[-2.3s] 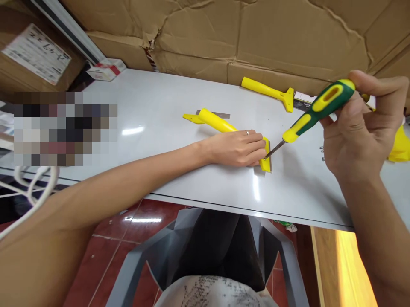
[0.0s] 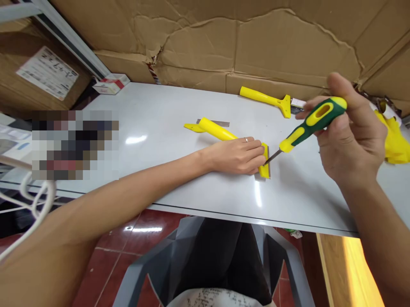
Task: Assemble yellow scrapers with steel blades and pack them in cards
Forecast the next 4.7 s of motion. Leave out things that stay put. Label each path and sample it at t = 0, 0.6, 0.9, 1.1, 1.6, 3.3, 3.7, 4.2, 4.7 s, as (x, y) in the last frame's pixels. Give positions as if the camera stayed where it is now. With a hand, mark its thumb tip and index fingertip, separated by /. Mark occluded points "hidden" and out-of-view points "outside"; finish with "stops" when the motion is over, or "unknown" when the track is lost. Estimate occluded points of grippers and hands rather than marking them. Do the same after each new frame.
green and yellow screwdriver: (304, 130) (307, 132) (308, 133) (307, 134) (307, 135) hidden (348, 127) stops
left hand: (261, 167)/(254, 162) (262, 167)/(253, 161) (262, 166)/(254, 161) (263, 166)/(255, 161) (261, 171)/(256, 164) (263, 163)/(251, 162) (262, 164)/(252, 162) (259, 152)/(254, 158) (259, 156)/(251, 160)
right hand: (328, 130)/(335, 80) (318, 135)/(332, 84) (323, 135)/(339, 77) (316, 139)/(326, 95) (314, 134)/(326, 98) unknown

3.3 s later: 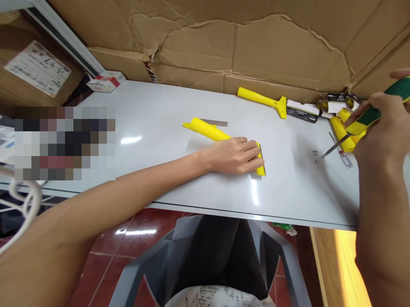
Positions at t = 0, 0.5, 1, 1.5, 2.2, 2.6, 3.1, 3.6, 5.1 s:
yellow scraper with steel blade: (226, 139) (227, 139) (226, 137) (229, 136) (235, 145) (235, 145) (232, 143) (232, 143) (229, 142)
green and yellow screwdriver: hidden (339, 128) (338, 126) (340, 126) (309, 130) (309, 128) (309, 130) (308, 131) (320, 141)
left hand: (260, 162)/(249, 161) (260, 162)/(250, 161) (256, 151)/(252, 157) (256, 155)/(249, 159) (260, 172)/(250, 171) (260, 172)/(250, 172) (259, 169)/(249, 169) (262, 166)/(250, 168) (259, 155)/(249, 163)

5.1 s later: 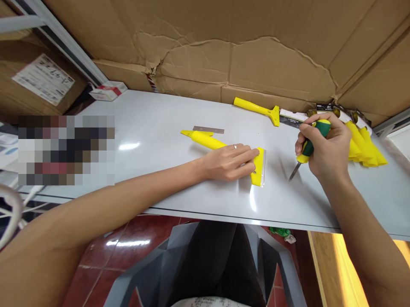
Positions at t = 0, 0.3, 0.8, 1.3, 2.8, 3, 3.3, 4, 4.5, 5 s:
yellow scraper with steel blade: (224, 148) (225, 147) (231, 155) (232, 154) (224, 154) (223, 158) (224, 160) (227, 162) stops
green and yellow screwdriver: (308, 148) (300, 152) (279, 158) (278, 159) (322, 153) (322, 149) (291, 162) (267, 175) stops
left hand: (253, 161)/(244, 168) (251, 160)/(243, 167) (256, 166)/(249, 166) (256, 162)/(255, 158) (248, 151)/(241, 147) (249, 155)/(244, 151) (247, 159)/(246, 156) (252, 162)/(250, 160) (250, 164)/(248, 159) (251, 166)/(249, 158)
right hand: (300, 125)/(310, 122) (282, 137)/(286, 135) (271, 161)/(258, 153) (267, 159)/(260, 157) (309, 159)/(324, 157) (305, 155)/(308, 156) (276, 162)/(275, 163) (256, 171)/(252, 172) stops

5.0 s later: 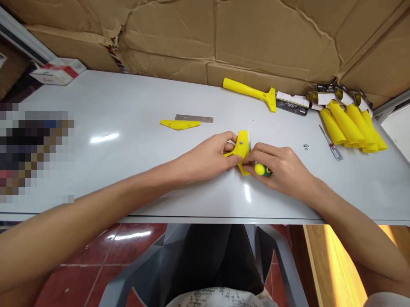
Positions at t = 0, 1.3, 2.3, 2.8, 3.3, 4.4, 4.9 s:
yellow scraper with steel blade: (219, 156) (219, 161) (214, 164) (214, 162) (211, 151) (217, 153) (214, 153)
green and yellow screwdriver: (263, 170) (266, 165) (291, 148) (300, 138) (311, 126) hidden hidden
left hand: (245, 161)/(243, 151) (248, 164)/(243, 155) (243, 168)/(241, 159) (246, 165)/(241, 157) (244, 172)/(231, 182) (252, 179)/(239, 182) (252, 177)/(238, 181)
right hand: (251, 167)/(247, 167) (254, 165)/(251, 165) (268, 142)/(276, 148) unknown

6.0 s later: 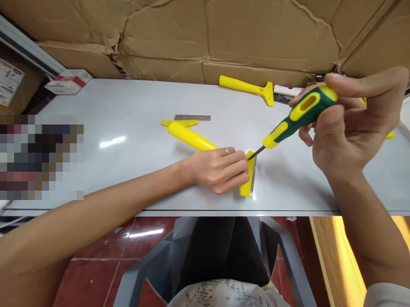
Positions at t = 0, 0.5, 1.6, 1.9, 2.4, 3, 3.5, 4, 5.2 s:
green and yellow screwdriver: (290, 125) (284, 123) (281, 123) (282, 123) (285, 126) (279, 126) (282, 124) (284, 123) (296, 130)
right hand: (322, 120)/(334, 80) (337, 109)/(327, 79) (301, 130)/(319, 77) (307, 124)/(320, 68) (306, 125)/(342, 79) (309, 126)/(322, 84) (307, 121)/(320, 83) (312, 117)/(321, 84) (288, 144)/(306, 88)

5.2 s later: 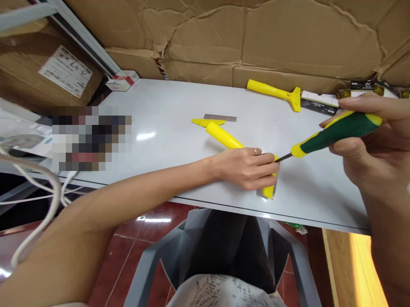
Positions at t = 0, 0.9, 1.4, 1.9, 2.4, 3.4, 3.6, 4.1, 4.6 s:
yellow scraper with steel blade: (239, 148) (239, 150) (237, 150) (238, 150) (238, 148) (221, 92) (228, 90) (248, 99) (252, 87)
green and yellow screwdriver: (325, 138) (321, 133) (318, 128) (323, 128) (343, 132) (306, 150) stops
black and white packaging card: (319, 103) (319, 103) (319, 103) (319, 103) (319, 103) (318, 102) (322, 103) (321, 111) (317, 111)
left hand: (275, 174)/(263, 176) (275, 179)/(264, 178) (274, 169)/(263, 173) (276, 171)/(264, 173) (273, 167)/(266, 170) (222, 29)/(217, 65) (218, 46)/(211, 61) (226, 85)/(226, 82) (220, 79)/(221, 78)
right hand: (324, 151)/(354, 98) (315, 143)/(348, 90) (303, 135)/(333, 94) (304, 138)/(344, 92) (331, 107)/(345, 86) (310, 111)/(318, 89) (319, 106)/(329, 85) (302, 132)/(304, 107) (318, 95)/(315, 89)

